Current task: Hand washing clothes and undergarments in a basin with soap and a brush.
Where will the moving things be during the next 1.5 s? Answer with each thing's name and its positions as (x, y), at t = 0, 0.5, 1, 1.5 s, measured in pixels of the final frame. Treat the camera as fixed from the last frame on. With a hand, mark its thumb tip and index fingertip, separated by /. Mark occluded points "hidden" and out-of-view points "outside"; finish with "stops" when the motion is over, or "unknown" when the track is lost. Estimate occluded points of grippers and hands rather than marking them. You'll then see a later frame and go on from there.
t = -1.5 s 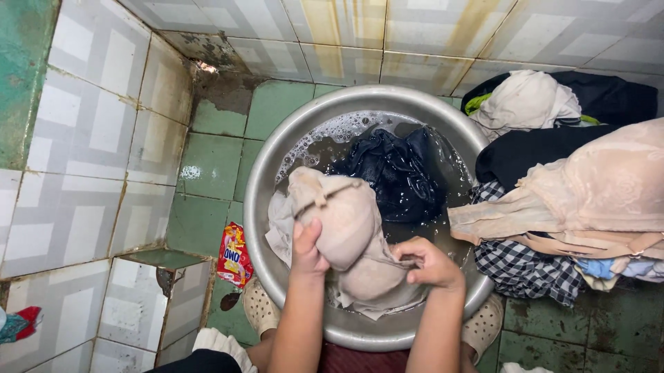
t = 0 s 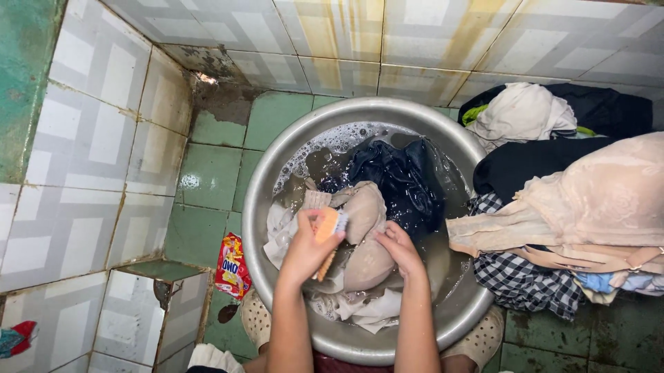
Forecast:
beige padded bra: (365, 236) (374, 226) (379, 236) (379, 242)
orange scrub brush: (329, 225) (313, 208) (336, 214) (343, 221)
left hand: (342, 235)/(317, 212) (331, 213)/(316, 192) (342, 217)/(327, 196) (352, 224)/(341, 205)
right hand: (372, 236)/(371, 223) (390, 224)/(383, 219) (394, 214)/(381, 219) (402, 216)/(386, 219)

